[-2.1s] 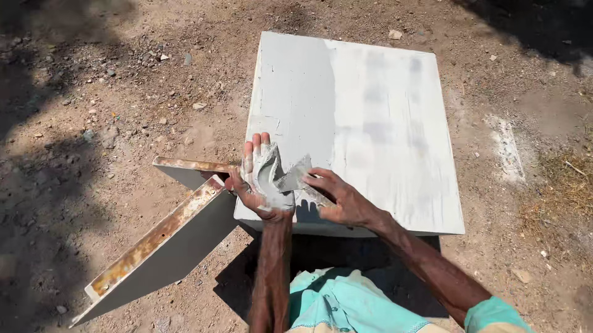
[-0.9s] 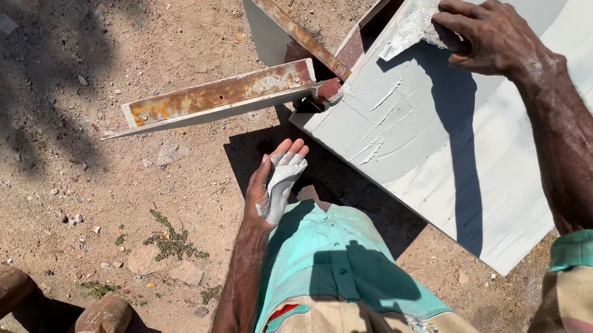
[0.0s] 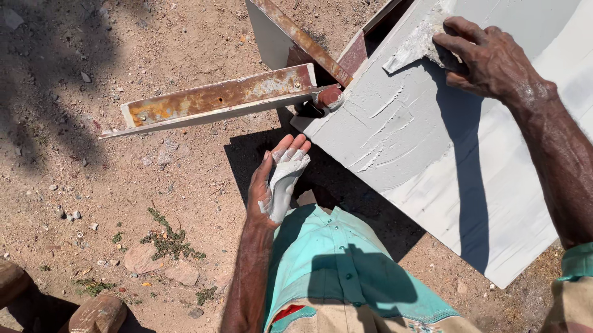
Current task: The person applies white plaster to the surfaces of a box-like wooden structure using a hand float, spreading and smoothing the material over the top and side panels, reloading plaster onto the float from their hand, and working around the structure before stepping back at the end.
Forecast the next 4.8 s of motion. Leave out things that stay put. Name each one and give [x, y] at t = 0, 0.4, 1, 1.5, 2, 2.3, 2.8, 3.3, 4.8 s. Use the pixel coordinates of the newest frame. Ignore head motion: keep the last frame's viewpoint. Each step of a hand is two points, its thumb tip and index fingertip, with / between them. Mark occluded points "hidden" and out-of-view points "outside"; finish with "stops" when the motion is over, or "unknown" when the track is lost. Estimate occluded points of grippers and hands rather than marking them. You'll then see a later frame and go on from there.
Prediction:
plaster-coated T-shaped hand float: [432, 43] [487, 10] outside [505, 17] [515, 127] [439, 121] [430, 130] outside outside
left hand: [265, 154]/[290, 138] [280, 147]/[308, 130] [268, 126]/[296, 112] [302, 110]/[330, 94] [396, 62]/[451, 57] [396, 37]/[438, 18] outside [324, 83]/[351, 76] [289, 92]/[316, 84]
right hand: [449, 83]/[437, 39] [496, 54]/[494, 6] [476, 29]/outside [509, 56]/[510, 11] [527, 163]/[488, 131] [425, 165]/[444, 123] [445, 159]/[443, 119] outside outside

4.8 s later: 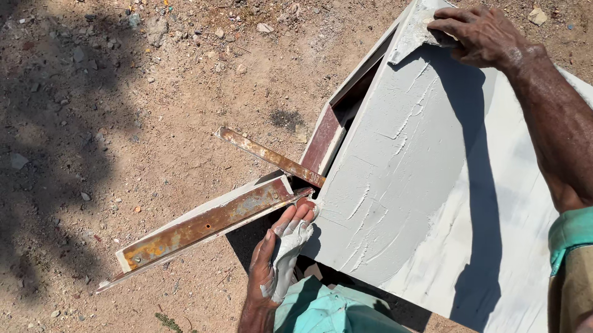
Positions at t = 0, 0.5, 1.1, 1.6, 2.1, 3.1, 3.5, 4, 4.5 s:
plaster-coated T-shaped hand float: [426, 28] [450, 43] [548, 205] [416, 260] [433, 296] outside outside outside [537, 93]
left hand: [268, 229]/[292, 206] [277, 225]/[300, 203] [369, 158]/[404, 150] [361, 204]/[393, 169] [341, 236]/[397, 224] [396, 304]/[421, 253] outside/[440, 299] [353, 246]/[401, 273] [303, 230]/[324, 217]
right hand: [447, 54]/[419, 24] [464, 73]/[447, 32] [581, 237]/[549, 208] [410, 294]/[420, 260] [451, 326]/[429, 282] outside outside outside [524, 123]/[539, 98]

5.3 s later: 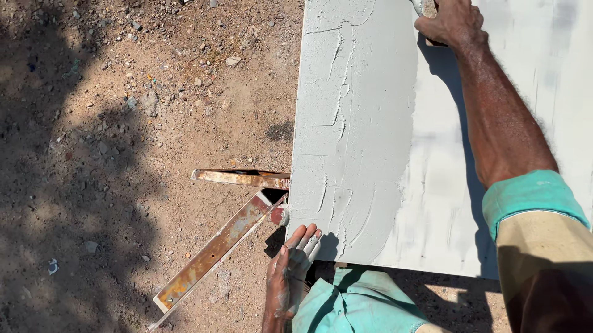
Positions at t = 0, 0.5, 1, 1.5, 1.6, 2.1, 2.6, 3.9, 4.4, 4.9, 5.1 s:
plaster-coated T-shaped hand float: [424, 6] [439, 79] [404, 222] [352, 264] [347, 270] [314, 314] [410, 299] hidden hidden hidden [335, 37]
left hand: [284, 245]/[303, 229] [286, 254]/[309, 234] [263, 300]/[293, 276] [260, 285]/[278, 267] [267, 275]/[284, 261] [272, 249]/[317, 234] [269, 246]/[321, 225] [229, 267]/[259, 244] [230, 267]/[259, 247] [230, 257]/[259, 237] [229, 257]/[259, 236]
right hand: [421, 27]/outside [426, 99]/[438, 68] [383, 244]/[407, 221] [331, 281]/[354, 266] [333, 293]/[351, 273] outside/[318, 320] outside/[397, 291] unknown

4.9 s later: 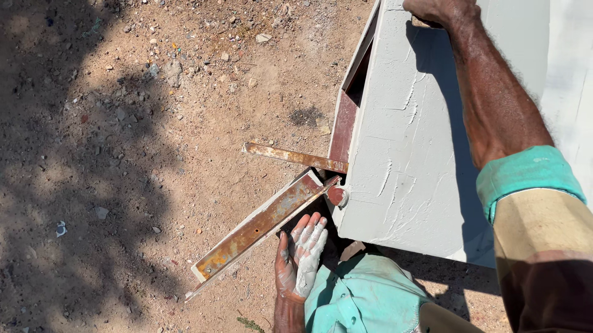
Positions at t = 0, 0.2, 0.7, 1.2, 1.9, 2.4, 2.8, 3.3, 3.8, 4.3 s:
plaster-coated T-shaped hand float: hidden [414, 18] [454, 113] [385, 234] [446, 21] outside [421, 11] [411, 124] [395, 183] [390, 237]
left hand: [280, 233]/[307, 216] [281, 232]/[309, 215] [304, 196]/[314, 168] [349, 159]/[391, 145] [288, 222]/[322, 200] [271, 241]/[299, 218] [272, 244]/[298, 222] [253, 258]/[285, 233] [241, 284]/[273, 260] [265, 274]/[294, 253]

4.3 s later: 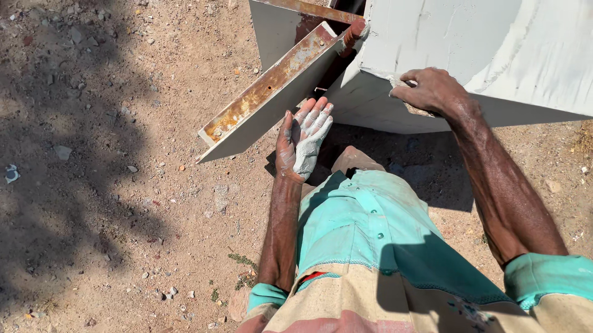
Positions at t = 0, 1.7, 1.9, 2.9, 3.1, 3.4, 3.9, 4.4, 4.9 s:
plaster-coated T-shaped hand float: [404, 87] hidden hidden [457, 107] [433, 120] [391, 130] [430, 30] [417, 30] [415, 97]
left hand: [287, 115]/[312, 101] [271, 125]/[294, 107] [263, 128]/[287, 108] [327, 107]/[360, 100] [337, 104]/[372, 90] [321, 86]/[350, 58] [283, 110]/[308, 90] [270, 127]/[292, 107] [291, 112]/[310, 97]

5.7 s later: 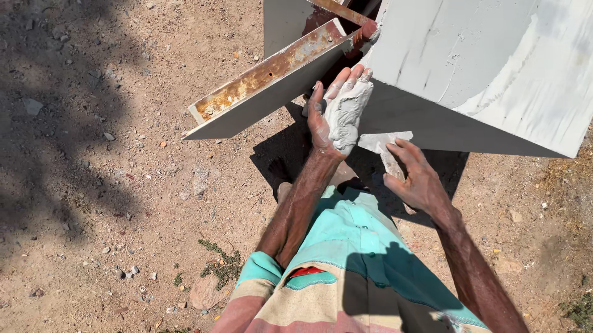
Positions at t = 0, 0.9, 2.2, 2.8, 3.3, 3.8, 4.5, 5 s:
plaster-coated T-shaped hand float: [387, 151] [363, 159] [403, 123] [400, 136] [581, 61] outside outside [509, 52]
left hand: [315, 84]/[351, 67] [345, 86]/[371, 66] [283, 75]/[316, 54] [391, 50]/[400, 67] [397, 7]/[410, 21] [376, 58]/[389, 61] [388, 53]/[399, 59] [410, 49]/[424, 57]
right hand: [387, 177]/[391, 143] [393, 153]/[349, 160] [396, 149]/[387, 119] [403, 157]/[400, 130] outside/[573, 72] outside outside [493, 69]/[511, 51]

